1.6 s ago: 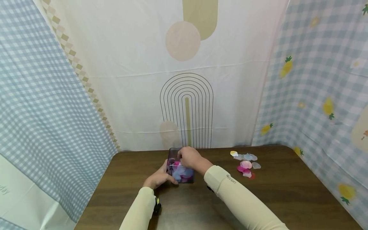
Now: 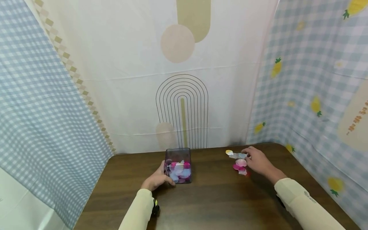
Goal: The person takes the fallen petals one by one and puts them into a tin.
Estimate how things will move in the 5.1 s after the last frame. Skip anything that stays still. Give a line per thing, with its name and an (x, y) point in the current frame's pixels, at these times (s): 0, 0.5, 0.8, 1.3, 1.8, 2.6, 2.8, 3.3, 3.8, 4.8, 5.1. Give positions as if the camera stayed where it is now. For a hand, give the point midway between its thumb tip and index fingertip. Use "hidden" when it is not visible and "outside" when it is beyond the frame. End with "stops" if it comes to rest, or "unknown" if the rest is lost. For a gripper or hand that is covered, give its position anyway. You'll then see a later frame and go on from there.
magenta petals: (239, 168) (238, 167) (236, 166) (236, 166) (236, 163) (228, 149) (225, 147) (214, 146) (196, 148) (179, 154) (176, 156)
light pink petal: (241, 163) (239, 162) (238, 162) hidden hidden (228, 156) (227, 160) stops
right hand: (244, 155) (239, 169) (239, 171) (240, 169) (238, 164) (229, 150) (226, 149) (214, 149) (199, 150) (182, 156) (179, 157)

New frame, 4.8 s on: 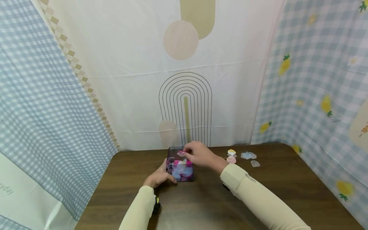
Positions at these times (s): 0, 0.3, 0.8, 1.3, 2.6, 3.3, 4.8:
red petal: (231, 171) (231, 171) (231, 171) (231, 171) (231, 171) (231, 171) (231, 157)
right hand: (185, 155) (182, 155) (180, 157) (179, 157) (181, 151) (228, 153) (233, 161)

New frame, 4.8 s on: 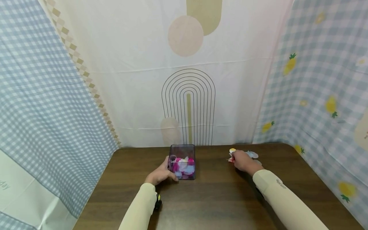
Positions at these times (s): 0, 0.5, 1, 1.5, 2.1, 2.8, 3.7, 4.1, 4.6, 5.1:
light pink petal: (232, 159) (232, 159) (232, 158) (219, 149) (207, 148) (189, 149) hidden hidden hidden hidden
red petal: (233, 158) (234, 157) (235, 156) (221, 148) (209, 148) (191, 149) (181, 156) stops
right hand: (235, 161) (236, 161) (236, 159) (223, 150) (210, 150) (192, 149) (183, 157) (182, 157) stops

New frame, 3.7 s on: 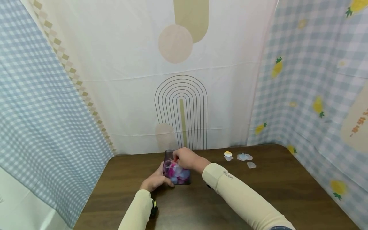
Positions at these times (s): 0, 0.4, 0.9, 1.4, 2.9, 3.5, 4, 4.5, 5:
right hand: (178, 161) (177, 161) (177, 161) (175, 160) (232, 151) (230, 155) (228, 158) stops

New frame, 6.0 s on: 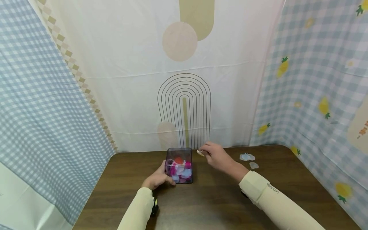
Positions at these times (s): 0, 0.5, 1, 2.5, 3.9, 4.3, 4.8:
yellow and white petals: (201, 153) (197, 154) (183, 153) (178, 160) stops
right hand: (202, 152) (198, 153) (185, 154) (180, 159) (180, 158) (180, 157) (194, 146)

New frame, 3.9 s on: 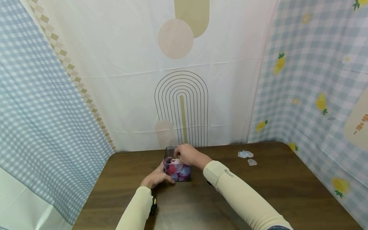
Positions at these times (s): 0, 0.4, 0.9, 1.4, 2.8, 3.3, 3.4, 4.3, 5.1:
pale blue petals: (245, 154) (245, 154) (245, 154) (242, 154) (244, 158) (244, 158) (245, 157) (215, 151) (201, 160)
right hand: (178, 157) (178, 156) (192, 145) (242, 150) (248, 159) (249, 158) (250, 157) (220, 151) (205, 159)

